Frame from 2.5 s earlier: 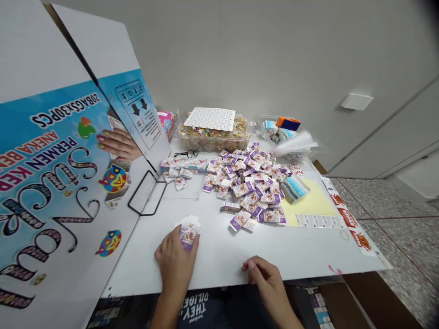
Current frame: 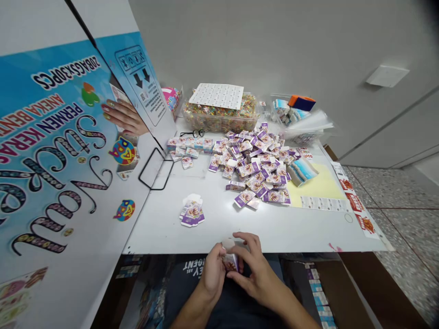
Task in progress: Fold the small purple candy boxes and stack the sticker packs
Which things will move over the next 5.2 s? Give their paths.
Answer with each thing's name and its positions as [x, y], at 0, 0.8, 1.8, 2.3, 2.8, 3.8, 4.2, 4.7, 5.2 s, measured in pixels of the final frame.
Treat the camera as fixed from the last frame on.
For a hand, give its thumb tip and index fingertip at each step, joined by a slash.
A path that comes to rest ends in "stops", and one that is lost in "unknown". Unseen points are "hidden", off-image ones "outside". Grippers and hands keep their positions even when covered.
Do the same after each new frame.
small purple candy box: [231, 257] [242, 260] hidden hidden hidden hidden hidden hidden hidden
small purple candy box: [193, 213] [193, 213] [192, 212] [235, 240] [241, 239] [242, 244] [231, 253] [241, 246] [237, 245]
left hand: [231, 246]/[236, 251] [241, 250]/[246, 237] [196, 211]/[183, 203] [238, 241]/[219, 224] [244, 242]/[240, 223] [245, 250]/[250, 236] [225, 230]/[234, 232] [240, 241]/[239, 236] [236, 241]/[239, 231]
right hand: [233, 270]/[228, 252] [245, 238]/[245, 240] [256, 219]/[252, 218] [251, 232]/[247, 229] [241, 239]/[241, 247] [245, 239]/[246, 243] [241, 250]/[236, 237] [245, 238]/[247, 226] [246, 232]/[244, 231]

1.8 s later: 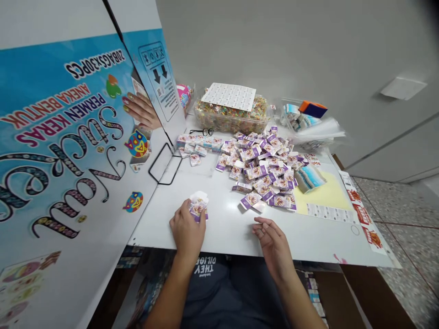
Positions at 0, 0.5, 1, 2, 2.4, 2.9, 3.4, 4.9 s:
small purple candy box: [198, 209] [241, 241] [247, 242] [247, 246] [236, 254] [247, 248] [243, 246] hidden
left hand: [201, 209]/[190, 199] [243, 243]/[226, 223] [248, 244]/[246, 225] [250, 253]/[255, 239] [231, 230]/[239, 233] [247, 243]/[244, 238] [242, 243]/[245, 233] [200, 209]/[183, 199]
right hand: [263, 222]/[259, 221] [257, 235]/[253, 231] [247, 241]/[246, 249] [251, 242]/[251, 245] [247, 252]/[242, 239] [251, 241]/[253, 228] [253, 234]/[250, 233] [270, 227]/[266, 224]

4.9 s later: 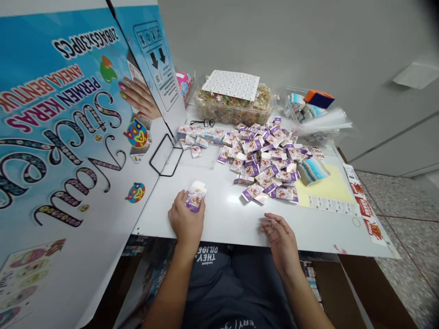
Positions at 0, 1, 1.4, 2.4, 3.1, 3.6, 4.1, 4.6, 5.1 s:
small purple candy box: [195, 199] [255, 243] [254, 250] [241, 245] [235, 255] [246, 271] [251, 257] [243, 252] [241, 249]
left hand: [202, 200]/[185, 189] [255, 253]/[255, 234] [255, 264]/[257, 242] [231, 231]/[247, 234] [233, 236]/[236, 229] [241, 245]/[245, 247] [249, 246]/[250, 243] [243, 242]/[243, 238] [239, 240]/[242, 237]
right hand: [272, 218]/[268, 215] [261, 233]/[259, 237] [261, 248]/[259, 249] [245, 252]/[244, 227] [233, 266]/[230, 238] [242, 253]/[241, 258] [255, 242]/[254, 238] [248, 245]/[246, 237] [246, 238]/[241, 235]

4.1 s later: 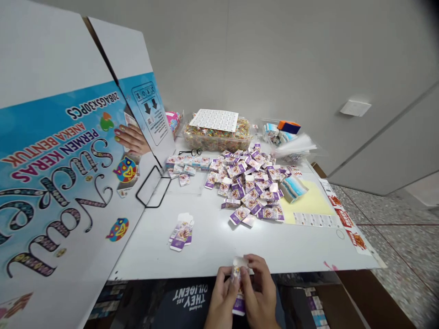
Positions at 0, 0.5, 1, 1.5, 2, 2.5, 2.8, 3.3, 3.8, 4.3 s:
small purple candy box: [239, 286] [231, 282] [229, 279] [225, 280] [250, 190] hidden hidden hidden hidden hidden
small purple candy box: [181, 234] [181, 234] [181, 234] [181, 234] [181, 234] [184, 231] [187, 229] [233, 270] [235, 277] [224, 279]
left hand: [238, 274]/[240, 272] [232, 271]/[232, 267] [228, 269]/[232, 266] [226, 271]/[229, 267] [205, 263]/[204, 253] [190, 231]/[181, 223] [189, 231]/[179, 220] [232, 280]/[235, 249] [230, 292]/[239, 265] [216, 256]/[220, 255]
right hand: [244, 270]/[244, 265] [238, 274]/[234, 265] [235, 265]/[230, 264] [232, 276]/[225, 266] [263, 199]/[260, 195] [243, 230]/[242, 225] [250, 238]/[251, 230] [236, 254]/[233, 252] [238, 283]/[231, 265] [235, 276]/[227, 262]

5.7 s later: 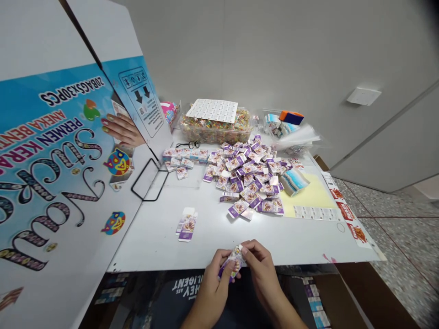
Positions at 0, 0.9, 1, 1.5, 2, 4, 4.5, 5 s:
small purple candy box: [233, 262] [224, 244] [240, 207] hidden hidden hidden hidden hidden
small purple candy box: [187, 226] [187, 226] [187, 226] [191, 226] [217, 248] [231, 249] [233, 252] [222, 250]
left hand: [235, 258]/[238, 257] [211, 245]/[211, 241] [203, 235]/[200, 230] [192, 229]/[185, 216] [215, 259]/[217, 234] [230, 245]/[235, 238] [231, 246]/[233, 239] [221, 238]/[228, 238]
right hand: [242, 248]/[240, 253] [234, 230]/[233, 225] [248, 206]/[249, 198] [247, 208]/[248, 201] [234, 238]/[233, 236] unknown

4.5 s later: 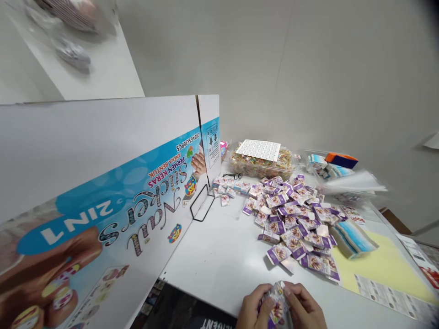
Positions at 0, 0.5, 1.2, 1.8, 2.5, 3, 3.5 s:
small purple candy box: [276, 306] [265, 296] [291, 239] hidden hidden hidden hidden
blue and gray stack of sticker packs: [353, 239] [353, 239] [353, 239] [358, 237] [353, 236] [367, 264] [283, 302]
left hand: [272, 297]/[273, 290] [263, 282]/[269, 285] [258, 275]/[262, 277] [265, 284]/[263, 280] [266, 286]/[264, 281] [274, 292]/[267, 273] outside/[262, 263]

